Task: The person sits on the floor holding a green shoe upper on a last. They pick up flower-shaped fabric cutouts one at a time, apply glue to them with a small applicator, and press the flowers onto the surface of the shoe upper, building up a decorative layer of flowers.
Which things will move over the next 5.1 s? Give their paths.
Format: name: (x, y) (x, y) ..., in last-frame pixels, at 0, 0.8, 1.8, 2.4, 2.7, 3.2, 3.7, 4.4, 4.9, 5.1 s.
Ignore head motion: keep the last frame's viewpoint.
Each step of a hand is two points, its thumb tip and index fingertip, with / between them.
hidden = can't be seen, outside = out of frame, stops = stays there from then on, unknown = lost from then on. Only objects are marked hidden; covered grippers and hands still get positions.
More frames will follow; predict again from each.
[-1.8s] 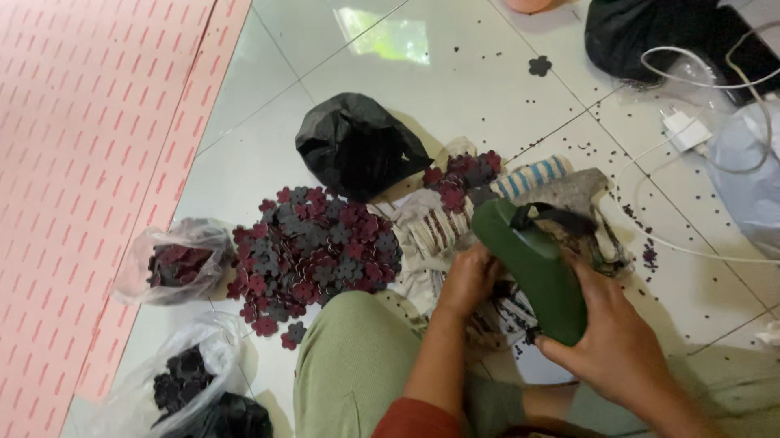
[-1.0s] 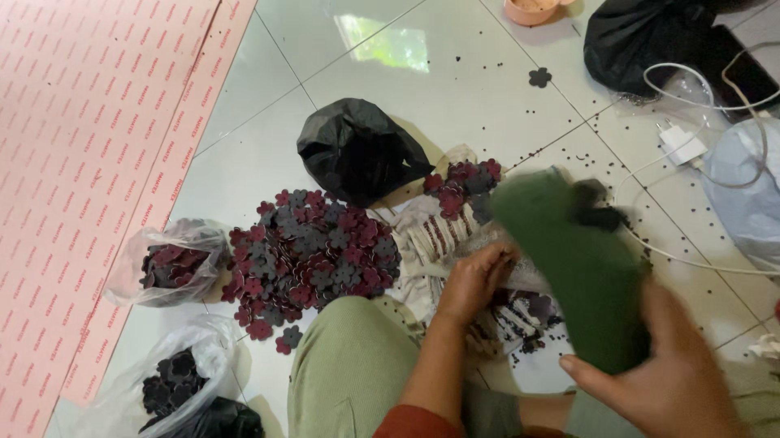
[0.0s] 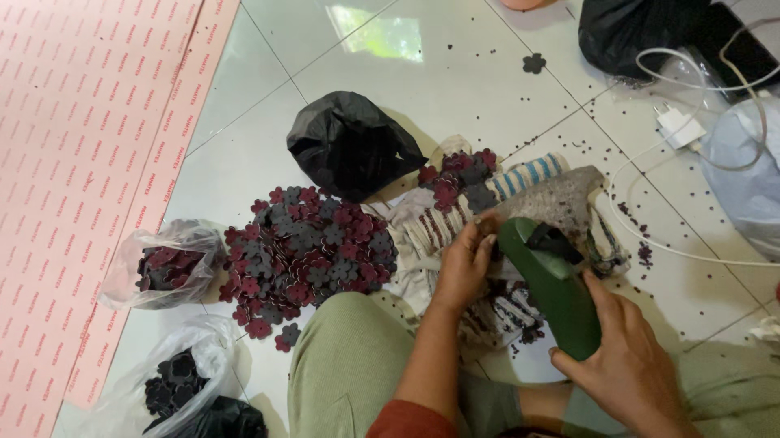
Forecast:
green shoe last: (555, 286) (563, 281) (560, 261) (555, 256) (552, 255) (550, 255) (551, 256) (557, 254) (527, 258) (543, 270)
small metal rod tool: (485, 237) (468, 225) (428, 195) (417, 203) (465, 230) (458, 224) (460, 224) (487, 237) hidden hidden
left hand: (491, 240)/(493, 220) (472, 240)/(461, 223) (446, 206)/(426, 202) (424, 201)/(417, 204) (477, 237)/(466, 236) (471, 224)/(474, 216) (470, 228)/(473, 211) (490, 244)/(497, 226) (496, 251)/(497, 239) (498, 251)/(501, 240)
right hand: (553, 353)/(595, 272) (559, 347)/(605, 274) (552, 324)/(603, 251) (544, 320)/(596, 249) (542, 319)/(591, 245) (540, 320)/(589, 248) (542, 323)/(588, 248) (554, 325)/(600, 249) (536, 333)/(575, 247) (549, 340)/(595, 270)

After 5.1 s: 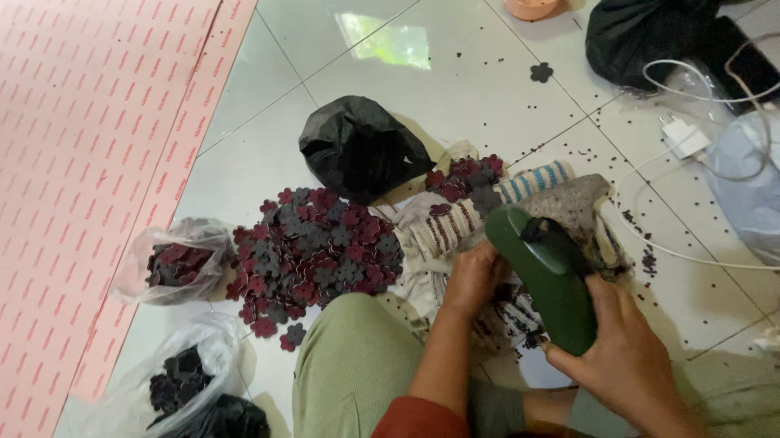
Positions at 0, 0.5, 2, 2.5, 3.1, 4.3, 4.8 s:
green shoe last: (547, 277) (532, 267) (573, 276) (565, 270) stops
small metal rod tool: hidden hidden (486, 231) (416, 215) (479, 195) (461, 215) (467, 228)
left hand: (503, 258)/(506, 247) (502, 260)/(506, 249) (490, 246)/(483, 228) (418, 216)/(410, 209) (484, 201)/(474, 202) (470, 219)/(477, 210) (482, 230)/(482, 224)
right hand: (553, 348)/(599, 279) (540, 342)/(579, 261) (564, 343)/(616, 279) (555, 335)/(610, 269) (549, 335)/(605, 268) stops

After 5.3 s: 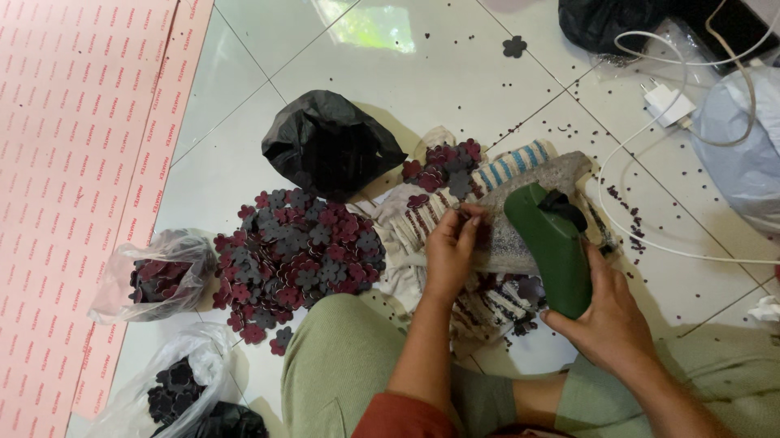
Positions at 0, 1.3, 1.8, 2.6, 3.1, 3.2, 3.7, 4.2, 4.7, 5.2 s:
green shoe last: (551, 248) (691, 225) (582, 220) (545, 267) (565, 241) (562, 241) (560, 243) (557, 244) (549, 243) (550, 244)
small metal rod tool: (464, 215) hidden hidden (486, 217) (489, 220) (488, 222) (425, 194) (487, 227) (448, 211) (457, 216)
left hand: (476, 220)/(481, 215) (498, 226)/(499, 215) (499, 227)/(502, 216) (488, 217)/(491, 217) (490, 228)/(482, 210) (492, 228)/(486, 212) (429, 201)/(422, 193) (489, 232)/(484, 224) (455, 214)/(456, 201) (466, 218)/(468, 210)
right hand: (544, 316)/(594, 240) (555, 323)/(584, 268) (573, 320)/(633, 227) (546, 331)/(582, 249) (554, 309)/(602, 242) (552, 308)/(605, 242) (551, 308)/(604, 237) (547, 308)/(597, 237) (540, 310)/(590, 234) (540, 314)/(591, 240)

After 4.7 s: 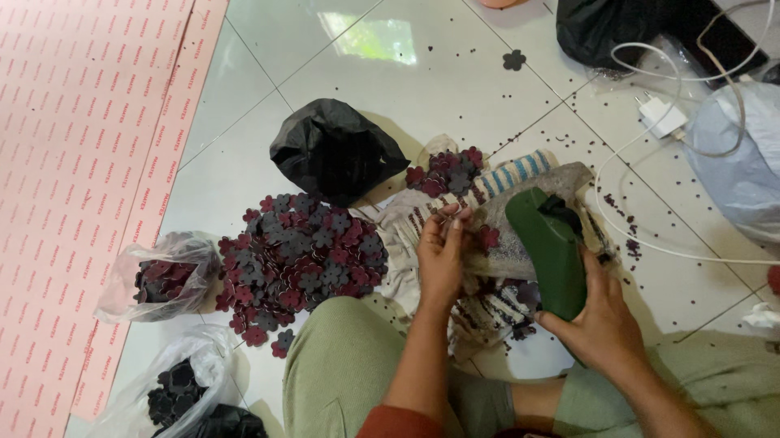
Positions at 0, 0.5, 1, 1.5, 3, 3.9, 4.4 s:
green shoe last: (548, 252) (549, 253) (553, 252) (526, 254) (560, 261) stops
small metal rod tool: (448, 219) (457, 225) (480, 230) hidden hidden (476, 224) (433, 181)
left hand: (456, 222)/(457, 209) (466, 227)/(469, 218) (486, 236)/(490, 228) (494, 248)/(494, 242) (499, 234)/(500, 224) (481, 230)/(470, 221) (444, 188)/(431, 174)
right hand: (539, 318)/(588, 244) (540, 322)/(590, 249) (543, 317)/(591, 244) (544, 326)/(573, 250) (556, 328)/(609, 256) (558, 321)/(605, 253) (549, 319)/(602, 252)

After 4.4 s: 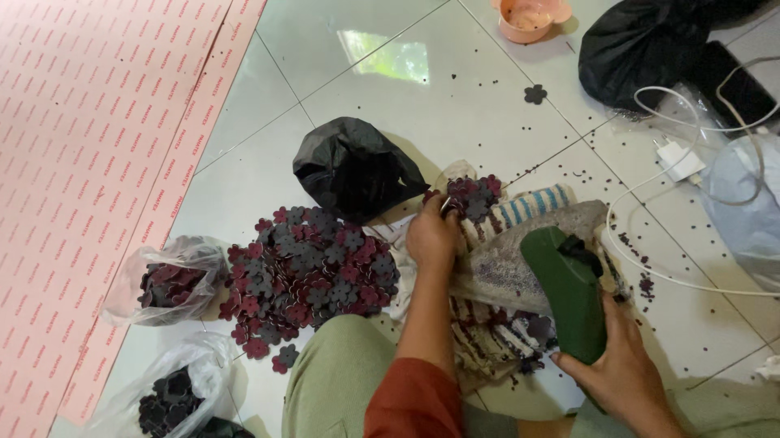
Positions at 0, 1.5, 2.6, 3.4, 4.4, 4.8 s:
green shoe last: (568, 292) (558, 290) (556, 289) (689, 303) (555, 288) (725, 300)
small metal rod tool: (445, 203) (456, 234) (472, 247) hidden hidden hidden
maroon flower cutout: (431, 197) (493, 268) stops
left hand: (455, 212)/(443, 196) (467, 235)/(466, 229) (483, 253)/(487, 247) (503, 263)/(502, 248) (509, 270)/(510, 254) (511, 266)/(514, 253)
right hand: (554, 352)/(610, 287) (546, 354)/(599, 281) (546, 356)/(598, 283) (571, 381)/(604, 352) (553, 361)/(610, 285) (597, 375)/(653, 294)

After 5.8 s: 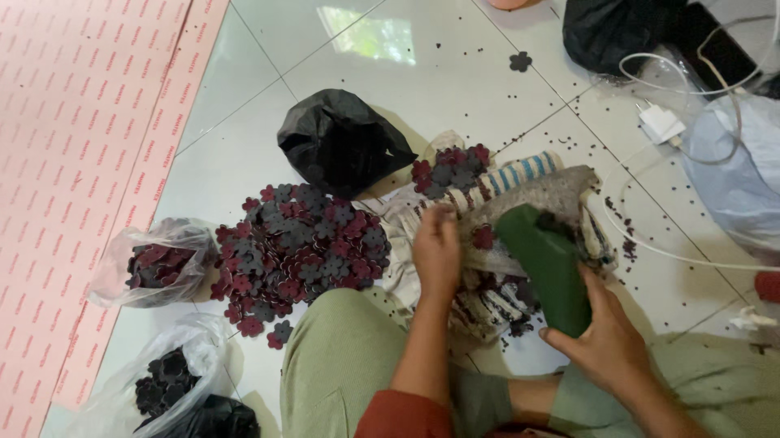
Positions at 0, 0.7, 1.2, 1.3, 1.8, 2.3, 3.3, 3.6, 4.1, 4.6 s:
green shoe last: (546, 268) (550, 246) (546, 245) (544, 244) (540, 240) (538, 241) (543, 240) (702, 307) (534, 249) (525, 247)
small metal rod tool: (452, 211) (410, 194) (417, 189) (435, 205) (436, 213) (449, 218) (481, 232) hidden hidden hidden
maroon flower cutout: hidden hidden hidden (459, 209) (477, 239) (477, 239) hidden hidden hidden hidden
left hand: (451, 218)/(447, 208) (424, 199)/(408, 193) (430, 196)/(420, 196) (451, 206)/(439, 206) (444, 216)/(441, 213) (463, 220)/(463, 213) (485, 238)/(492, 226) (494, 235)/(493, 222) (495, 239)/(493, 225) (493, 246)/(497, 225)
right hand: (543, 330)/(588, 262) (542, 308)/(588, 240) (538, 307)/(586, 240) (536, 306)/(584, 238) (531, 303)/(577, 234) (530, 304)/(578, 236) (540, 308)/(584, 238) (560, 346)/(598, 285) (539, 322)/(584, 236) (537, 321)/(573, 244)

